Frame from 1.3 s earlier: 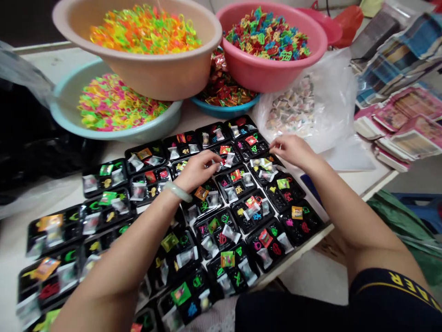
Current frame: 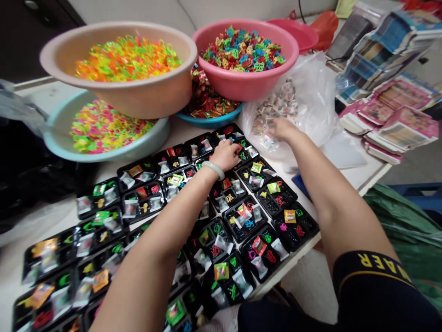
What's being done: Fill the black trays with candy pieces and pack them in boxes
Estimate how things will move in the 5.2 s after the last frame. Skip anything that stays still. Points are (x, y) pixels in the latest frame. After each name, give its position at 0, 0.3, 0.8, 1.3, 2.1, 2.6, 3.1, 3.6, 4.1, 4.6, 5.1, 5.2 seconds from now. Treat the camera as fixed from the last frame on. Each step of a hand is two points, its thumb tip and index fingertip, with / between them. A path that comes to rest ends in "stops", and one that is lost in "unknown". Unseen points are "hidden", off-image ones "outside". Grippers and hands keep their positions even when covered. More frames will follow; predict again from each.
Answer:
handful of white wrapped candies: hidden (271, 127) (278, 148) (294, 189) (301, 192) (320, 235) (336, 228) (347, 227) (337, 233) (307, 116) hidden hidden
white wrapped candy: hidden hidden (268, 150) (272, 194) (284, 193) (292, 193) (292, 193) (292, 193) (292, 193) (292, 193) (292, 193) hidden
left hand: (235, 155)/(240, 151) (231, 153)/(235, 151) (269, 160)/(270, 154) (272, 196)/(278, 193) (292, 203)/(298, 200) (294, 211)/(298, 211) (330, 244)/(319, 232) (310, 218)/(319, 211) (299, 199)/(303, 198) (166, 219)/(161, 217) (96, 312)/(86, 312) (99, 318)/(89, 318)
right hand: (267, 132)/(269, 125) (267, 127)/(266, 126) (279, 153)/(281, 152) (291, 190)/(293, 190) (306, 193)/(300, 186) (309, 233)/(305, 230) (337, 210)/(334, 206) (354, 211)/(351, 207) (334, 219)/(330, 214) (314, 101)/(304, 105) (294, 183)/(292, 183) (296, 196)/(293, 195)

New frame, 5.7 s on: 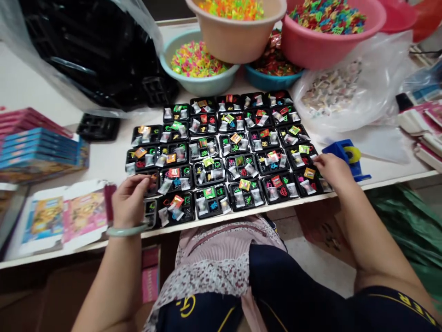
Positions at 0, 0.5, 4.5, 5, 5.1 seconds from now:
left hand: (152, 181)/(149, 179) (127, 201)/(121, 201) unknown
right hand: (317, 163)/(314, 162) (272, 165)/(266, 161) unknown

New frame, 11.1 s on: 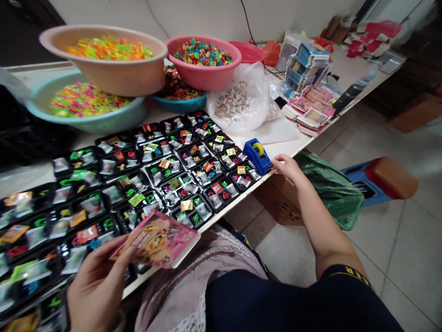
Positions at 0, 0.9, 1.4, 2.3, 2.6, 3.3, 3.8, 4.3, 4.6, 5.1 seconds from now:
pink cartoon box: (160, 240) (162, 227) (154, 246) outside outside outside outside stops
left hand: (137, 246)/(124, 238) (154, 251)/(143, 227) (95, 276)/(100, 258) outside outside outside outside outside unknown
right hand: (270, 160)/(272, 162) (155, 239)/(148, 218) (142, 246)/(139, 219) (51, 217)/(46, 218) (28, 237)/(16, 240) (43, 234)/(30, 233) (51, 231)/(43, 229) (53, 231)/(45, 228) (52, 231)/(44, 228) (53, 229)/(41, 228)

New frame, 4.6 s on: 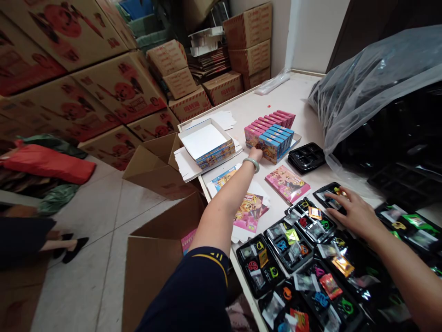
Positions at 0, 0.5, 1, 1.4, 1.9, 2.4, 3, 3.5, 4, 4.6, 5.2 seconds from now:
pink cartoon box: (287, 184) (287, 184) (287, 184) (287, 184) (287, 184) (287, 184) (287, 184) (285, 172) (287, 165) (296, 173) (294, 165)
black tray filled with candy and toys: (332, 197) (332, 197) (332, 197) (332, 197) (332, 197) (332, 197) (332, 197) (333, 191) (334, 187) (318, 183) (318, 182)
display carton of pink and blue boxes: (269, 137) (272, 131) (270, 131) (261, 128) stops
empty black tray: (306, 157) (306, 157) (306, 157) (306, 157) (306, 157) (312, 153) (310, 142) stops
right hand: (328, 206)/(325, 195) (329, 206)/(325, 194) (328, 205)/(325, 194) (328, 204)/(324, 192) (327, 204)/(323, 192) (328, 204)/(324, 192) (328, 204)/(324, 191) (327, 202)/(323, 188) (328, 198)/(324, 184) (315, 197)/(308, 183) (312, 192)/(309, 181)

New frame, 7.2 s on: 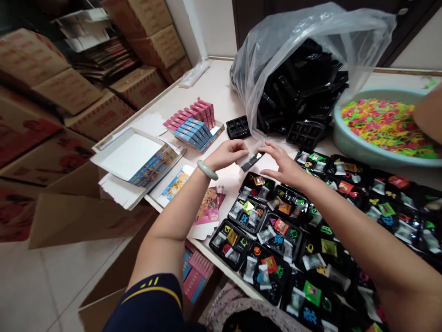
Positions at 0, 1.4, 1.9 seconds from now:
pink cartoon box: (247, 158) outside outside
left hand: (251, 154)/(247, 156) outside outside
right hand: (262, 171)/(258, 152) outside outside

